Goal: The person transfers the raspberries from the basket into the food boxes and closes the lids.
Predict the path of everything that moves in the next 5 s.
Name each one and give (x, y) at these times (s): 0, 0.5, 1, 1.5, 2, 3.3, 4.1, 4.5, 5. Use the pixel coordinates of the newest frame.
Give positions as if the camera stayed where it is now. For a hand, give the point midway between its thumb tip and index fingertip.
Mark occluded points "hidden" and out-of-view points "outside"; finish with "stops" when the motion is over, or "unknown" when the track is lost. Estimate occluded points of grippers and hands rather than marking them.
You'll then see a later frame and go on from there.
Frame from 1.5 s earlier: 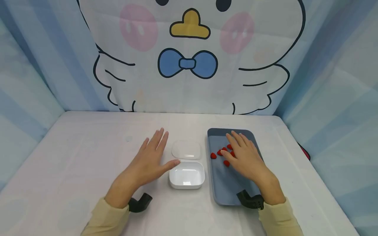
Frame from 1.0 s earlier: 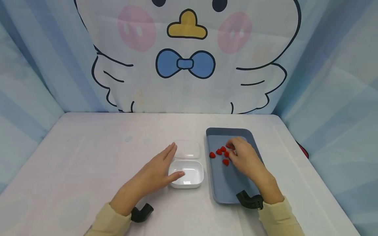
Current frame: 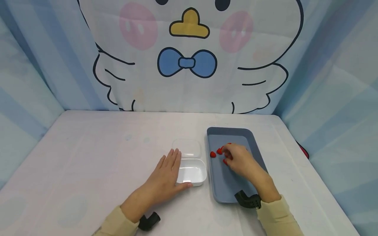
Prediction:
red raspberry: (226, 161) (225, 160) (225, 158) (224, 157) (222, 154) (200, 158) (190, 169) (192, 172) (193, 174)
right hand: (225, 156) (222, 158) (221, 159) (221, 157) (221, 154) (200, 159) (189, 170) (190, 171) (193, 164)

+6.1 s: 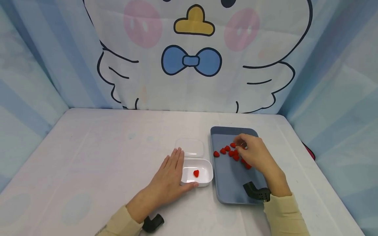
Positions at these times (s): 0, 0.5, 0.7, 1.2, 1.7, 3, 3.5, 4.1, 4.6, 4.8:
red raspberry: (236, 158) (236, 158) (236, 158) (235, 155) (236, 155) (216, 150) (204, 157) (194, 166) (192, 171) (188, 173)
right hand: (236, 144) (238, 150) (237, 151) (232, 153) (233, 153) (215, 150) (203, 158) (194, 166) (190, 171) (191, 171)

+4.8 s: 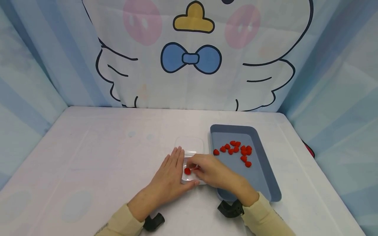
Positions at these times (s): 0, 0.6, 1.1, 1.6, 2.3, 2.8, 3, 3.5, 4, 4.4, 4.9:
red raspberry: (216, 152) (216, 152) (216, 152) (216, 152) (216, 152) (216, 155) (217, 155) (218, 151) (212, 151) (202, 159) (199, 166)
right hand: (191, 169) (204, 152) (214, 143) (216, 146) (216, 151) (216, 155) (216, 155) (217, 152) (211, 152) (201, 160) (198, 166)

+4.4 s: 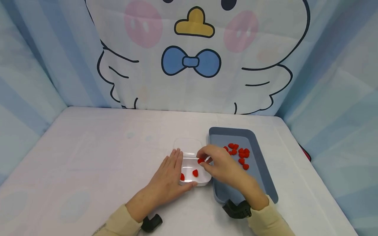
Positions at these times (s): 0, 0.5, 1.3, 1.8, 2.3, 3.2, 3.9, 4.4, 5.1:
red raspberry: (201, 161) (198, 168) (204, 179) stops
right hand: (200, 161) (197, 168) (196, 172) (209, 158) (225, 152) (241, 151) (245, 153) (246, 155) (244, 149)

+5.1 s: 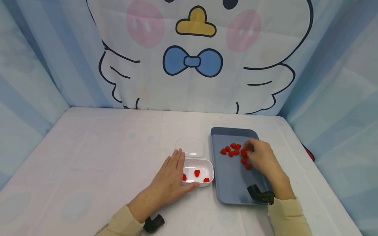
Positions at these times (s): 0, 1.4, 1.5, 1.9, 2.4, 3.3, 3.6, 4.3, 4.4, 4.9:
red raspberry: (247, 150) (230, 152) (226, 151) (218, 154) (207, 162) (202, 171) (202, 168) stops
right hand: (246, 149) (228, 150) (226, 150) (218, 154) (206, 163) (201, 171) (205, 166) (225, 154) (230, 151) (240, 149)

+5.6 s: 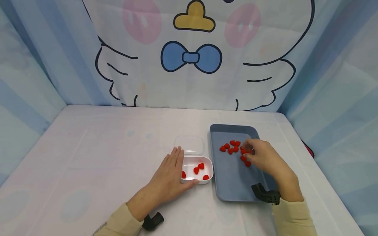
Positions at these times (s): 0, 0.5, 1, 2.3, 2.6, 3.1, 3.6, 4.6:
red raspberry: (247, 163) (247, 163) (247, 163) (248, 158) (248, 155) (243, 149) (237, 146) (223, 148)
right hand: (244, 153) (245, 155) (246, 156) (249, 154) (248, 151) (242, 147) (235, 143) (223, 147)

